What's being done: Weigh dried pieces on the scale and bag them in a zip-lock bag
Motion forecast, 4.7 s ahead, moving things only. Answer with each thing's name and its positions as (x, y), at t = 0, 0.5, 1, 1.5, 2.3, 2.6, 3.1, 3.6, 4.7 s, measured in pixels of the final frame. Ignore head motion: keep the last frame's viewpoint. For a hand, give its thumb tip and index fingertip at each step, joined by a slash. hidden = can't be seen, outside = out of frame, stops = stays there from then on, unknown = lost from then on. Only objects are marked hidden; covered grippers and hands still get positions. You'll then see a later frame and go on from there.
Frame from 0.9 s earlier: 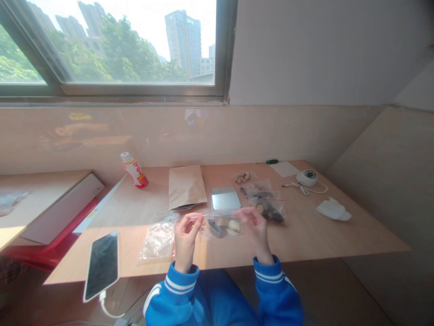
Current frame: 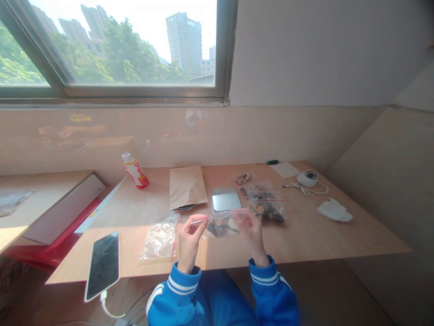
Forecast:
clear zip-lock bag of dried pieces: (221, 225) (221, 226) (220, 229) (220, 228) (218, 228) (217, 229) (217, 230) (222, 232) (272, 219)
left hand: (207, 219)/(206, 218) (208, 219)/(207, 218) (210, 222)/(211, 222) (211, 220)/(214, 220) (213, 220)/(214, 220) (215, 222)/(216, 220) (215, 221)/(216, 223) (209, 216)/(216, 224) (184, 212)/(184, 200)
right hand: (234, 213)/(232, 213) (236, 213)/(235, 215) (230, 217)/(228, 218) (230, 215)/(228, 217) (224, 216)/(222, 218) (220, 220)/(217, 218) (218, 219)/(217, 221) (233, 215)/(221, 221) (268, 214)/(273, 209)

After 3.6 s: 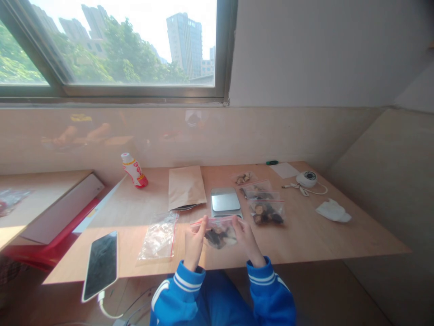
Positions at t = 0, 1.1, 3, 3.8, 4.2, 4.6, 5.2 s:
clear zip-lock bag of dried pieces: (220, 233) (271, 219) stops
brown kraft paper pouch: (186, 187) (188, 187) (197, 198) (198, 196) (199, 193) (196, 190) (188, 195)
handful of dark dried pieces: hidden hidden hidden (204, 206) (208, 202) (224, 198) (225, 197)
left hand: (208, 216)/(215, 225) (182, 212)/(183, 201) (193, 210)/(200, 199) (198, 199)/(203, 192) (198, 195)/(203, 189) (191, 191)/(193, 186) (183, 203)/(186, 196)
right hand: (232, 215)/(220, 221) (267, 214)/(272, 209) unknown

